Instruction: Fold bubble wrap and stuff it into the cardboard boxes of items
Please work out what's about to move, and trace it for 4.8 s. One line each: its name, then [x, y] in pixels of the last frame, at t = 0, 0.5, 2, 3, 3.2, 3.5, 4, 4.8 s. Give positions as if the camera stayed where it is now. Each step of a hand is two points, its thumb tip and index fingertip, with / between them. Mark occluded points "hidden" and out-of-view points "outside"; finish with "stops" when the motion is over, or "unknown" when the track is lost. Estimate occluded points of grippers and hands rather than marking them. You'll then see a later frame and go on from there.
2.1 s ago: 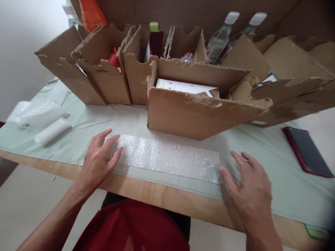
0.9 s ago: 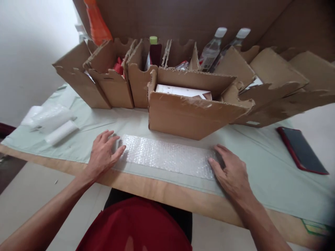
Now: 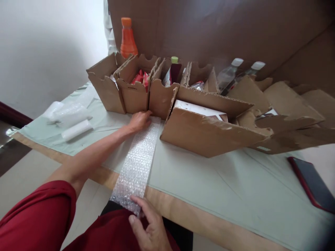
long bubble wrap strip: [138, 162] [139, 160] [143, 142] [144, 149] [145, 148] [142, 159] [139, 159] [138, 154]
left hand: [148, 121]/[152, 114] [111, 178]/[125, 157] [132, 167]/[137, 164] [135, 160]/[138, 155] [137, 157]/[139, 150] [134, 168]/[138, 158] [134, 169]/[137, 157] [133, 153]/[135, 143]
right hand: [133, 216]/[131, 197] [142, 205]/[137, 186] [147, 172]/[140, 167] [152, 165]/[148, 160] [150, 167]/[146, 160] [151, 169]/[147, 164] [149, 169]/[143, 162] [142, 156]/[146, 151]

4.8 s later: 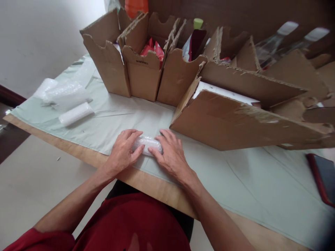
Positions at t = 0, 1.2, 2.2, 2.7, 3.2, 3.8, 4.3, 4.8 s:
long bubble wrap strip: [147, 145] outside [304, 116] [305, 125] [298, 95] [287, 162] [290, 177] [283, 163]
cardboard box with white carton: [236, 113] [236, 113] [236, 113] [248, 126] [199, 86] [230, 143] [278, 149] [284, 138]
left hand: [142, 143]/[144, 133] [187, 145]/[190, 145] [186, 144]/[186, 144] [213, 138]/[201, 115] [173, 130]/[158, 105] [184, 141]/[176, 123] [218, 169]/[222, 140] [214, 163]/[224, 141]
right hand: [151, 147]/[155, 141] outside outside [281, 154]/[299, 128] [268, 161]/outside [253, 192]/[300, 178] [268, 196]/[288, 187] [260, 172]/[261, 171]

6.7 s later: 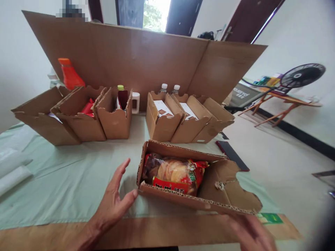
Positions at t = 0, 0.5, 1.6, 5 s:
cardboard box with white carton: [163, 117] [163, 117] [166, 108] hidden
cardboard box with snack bag: [191, 178] [162, 138] [162, 138] [159, 136]
left hand: [135, 186]/[128, 160] [137, 156]/[136, 145] [160, 104]/[159, 104] [14, 145]/[1, 136]
right hand: [224, 212]/[223, 200] [178, 159]/[177, 153] [182, 159]/[176, 159] unknown

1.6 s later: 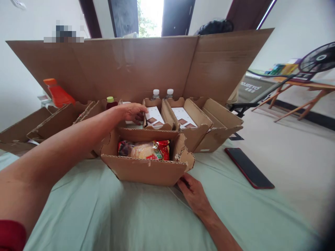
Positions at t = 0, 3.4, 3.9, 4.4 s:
cardboard box with white carton: [157, 116] hidden hidden [154, 109]
short bubble wrap strip: outside outside outside [105, 209]
left hand: [149, 113]/[147, 113] outside outside outside/[88, 244]

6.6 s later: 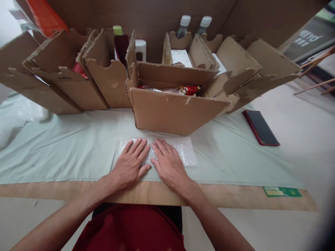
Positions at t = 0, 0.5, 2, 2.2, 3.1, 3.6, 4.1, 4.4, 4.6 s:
short bubble wrap strip: [156, 151] [161, 152] [161, 152] [153, 154] [109, 153] [105, 147] [104, 147] [105, 153] [104, 151]
left hand: [148, 163]/[151, 147] [140, 141]/[134, 119] [119, 149]/[119, 139] [123, 150]/[121, 147] [112, 187]/[116, 160] [108, 162]/[109, 144] [109, 169]/[106, 154] [105, 167]/[108, 157] [106, 161]/[107, 149]
right hand: [155, 158]/[152, 144] [202, 151]/[208, 138] [197, 149]/[195, 141] [182, 143]/[182, 141] [130, 181]/[126, 174] [130, 170]/[120, 162] [126, 164]/[118, 163] [122, 160]/[116, 159] [123, 162]/[118, 157]

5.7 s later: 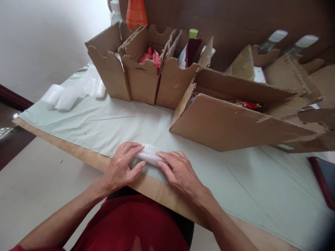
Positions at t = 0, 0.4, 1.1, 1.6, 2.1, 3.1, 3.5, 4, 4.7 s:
cardboard box with snack bag: [236, 117] [236, 117] [236, 117] [234, 118] [228, 119] [213, 136] [239, 105] [209, 134] [222, 134]
short bubble wrap strip: [149, 155] [147, 157] [204, 164] hidden hidden [254, 162] [249, 159] [244, 156] hidden
left hand: [142, 159]/[144, 146] [137, 158]/[136, 142] [184, 134]/[194, 100] [189, 126]/[208, 124] [185, 130]/[204, 125] [173, 149]/[163, 119] [193, 123]/[169, 75] [173, 130]/[165, 108] [188, 154]/[191, 126]
right hand: [159, 158]/[153, 155] [157, 161]/[156, 161] [218, 173]/[213, 170] unknown

